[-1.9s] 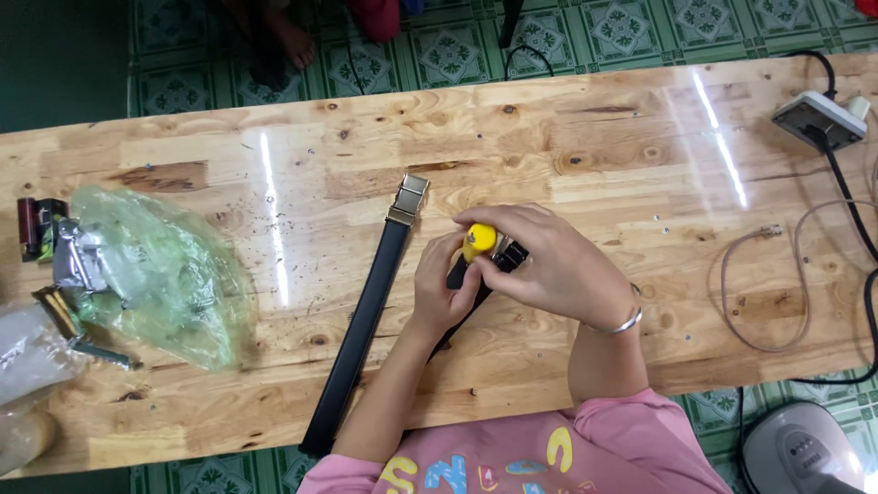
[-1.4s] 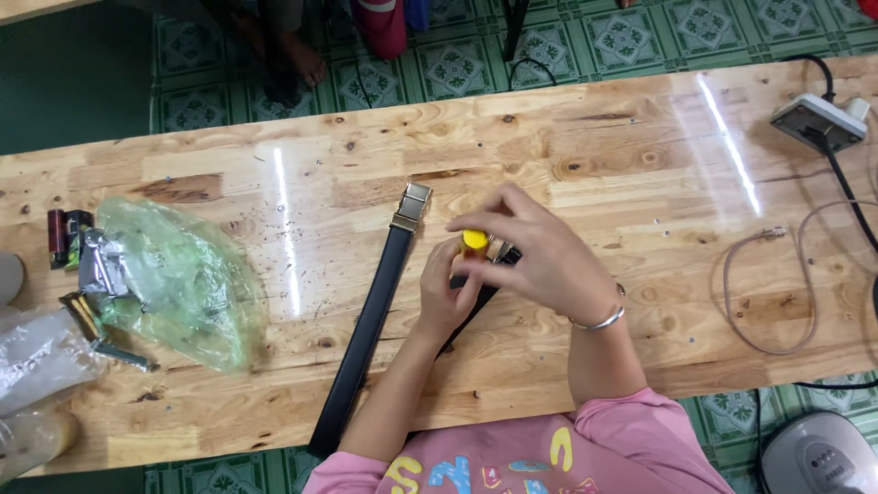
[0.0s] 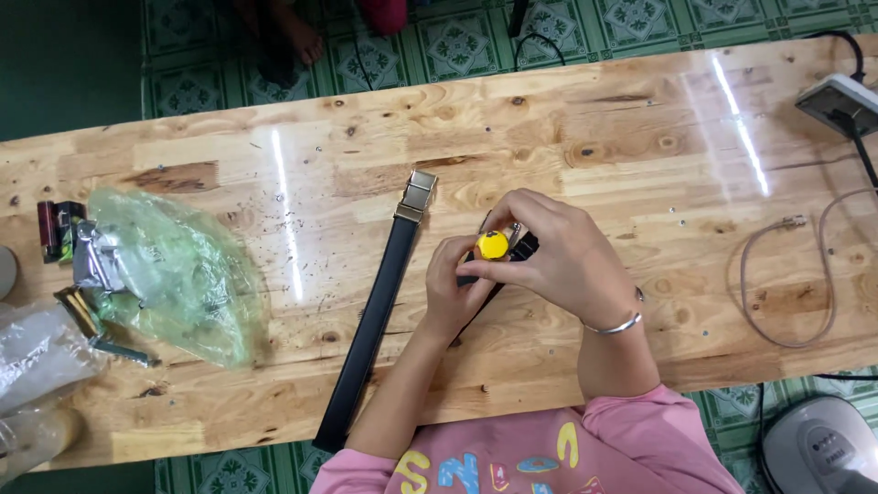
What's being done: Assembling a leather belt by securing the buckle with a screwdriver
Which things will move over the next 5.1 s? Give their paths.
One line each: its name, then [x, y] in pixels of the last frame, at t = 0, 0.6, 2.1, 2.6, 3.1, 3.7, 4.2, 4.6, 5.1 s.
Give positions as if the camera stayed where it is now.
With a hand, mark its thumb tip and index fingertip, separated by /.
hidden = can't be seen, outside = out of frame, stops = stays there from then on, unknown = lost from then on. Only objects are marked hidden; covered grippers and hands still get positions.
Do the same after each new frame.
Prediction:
yellow and red screwdriver: [491, 247] [498, 248] [500, 238] [512, 242] [511, 253] [496, 246] [486, 255] [490, 251] [497, 244]
left hand: [489, 254]/[480, 239] [499, 265]/[481, 240] [489, 263]/[484, 239] [499, 263]/[485, 236] [500, 270]/[488, 242] [497, 269]/[475, 242] [497, 269]/[479, 238] [496, 266]/[470, 244] [493, 262]/[477, 236]
right hand: [469, 271]/[483, 231] [491, 274]/[473, 216] [493, 254]/[482, 223] [486, 268]/[494, 220] [498, 286]/[479, 213] [493, 270]/[473, 219] [488, 277]/[473, 227] [498, 271]/[479, 226] [491, 273]/[475, 221]

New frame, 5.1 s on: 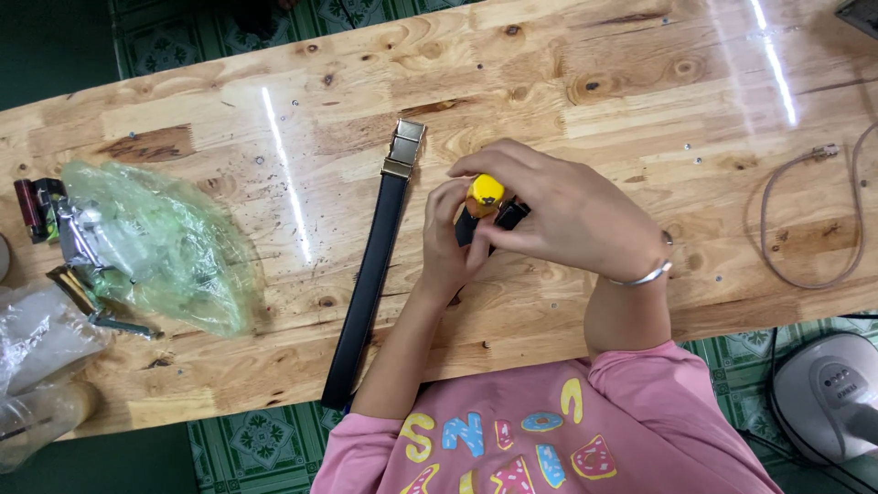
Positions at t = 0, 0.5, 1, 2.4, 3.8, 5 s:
yellow and red screwdriver: [484, 196] [484, 190] [486, 202] [470, 230] [507, 195] [488, 210]
left hand: [486, 216]/[466, 189] [488, 217]/[461, 182] [492, 224]/[463, 193] [490, 224]/[474, 201] [370, 168]/[358, 204] [383, 175]/[369, 202]
right hand: [480, 229]/[458, 172] [481, 220]/[461, 170] [479, 228]/[460, 182] [486, 253]/[462, 216] [486, 196]/[492, 160] [499, 229]/[460, 189]

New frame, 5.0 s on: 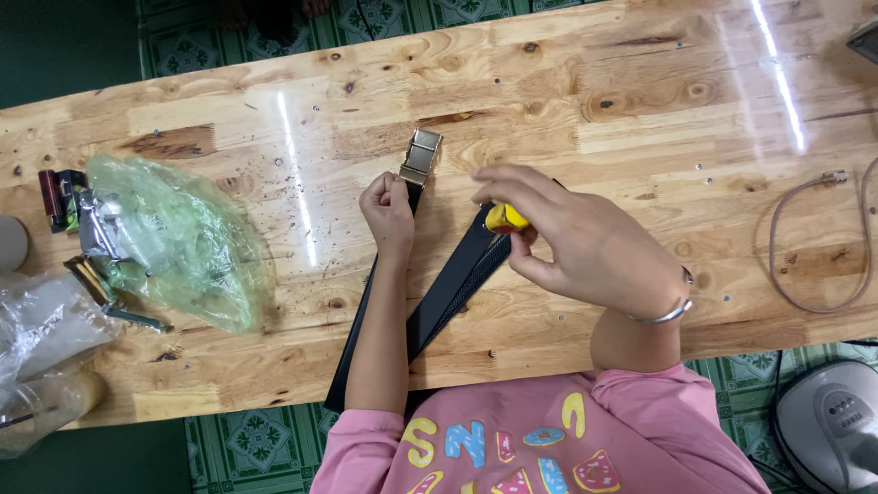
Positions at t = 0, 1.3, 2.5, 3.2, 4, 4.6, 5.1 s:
yellow and red screwdriver: [505, 218] [521, 200] [506, 216] [490, 229] [535, 208] [540, 228] [534, 216]
left hand: [399, 181]/[384, 207] [408, 175]/[410, 211] [509, 233]/[492, 201] [500, 246]/[496, 206] [458, 363]/[485, 345] unknown
right hand: [515, 237]/[479, 197] [504, 214]/[502, 177] [502, 243]/[481, 199] [497, 249]/[479, 199] [536, 220]/[512, 186] [538, 243]/[509, 197] [521, 228]/[499, 171]

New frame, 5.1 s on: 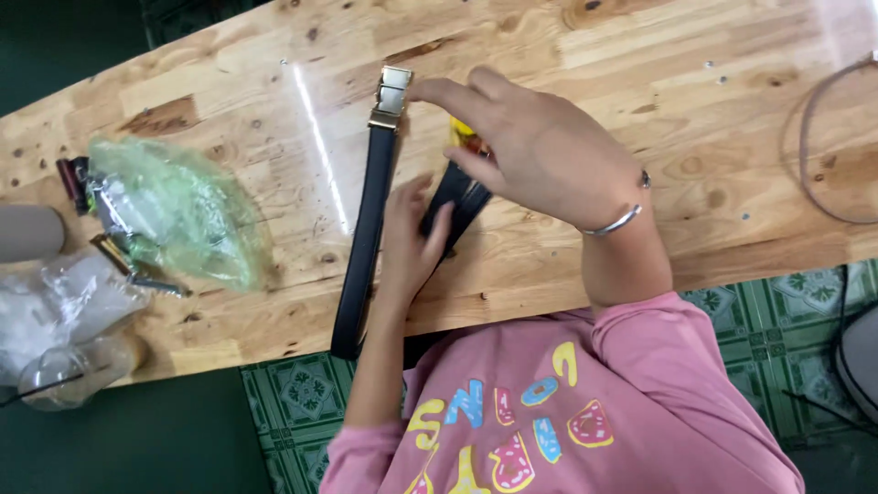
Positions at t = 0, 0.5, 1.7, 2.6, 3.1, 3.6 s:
yellow and red screwdriver: [466, 136] [461, 147] [451, 117] [461, 139] [499, 149] [615, 77]
left hand: [445, 206]/[426, 175] [468, 181]/[441, 170] stops
right hand: [456, 151]/[418, 89] [428, 165]/[431, 123] [450, 139]/[433, 94] [442, 158]/[449, 102] [476, 158]/[518, 127] [617, 111]/[640, 69]

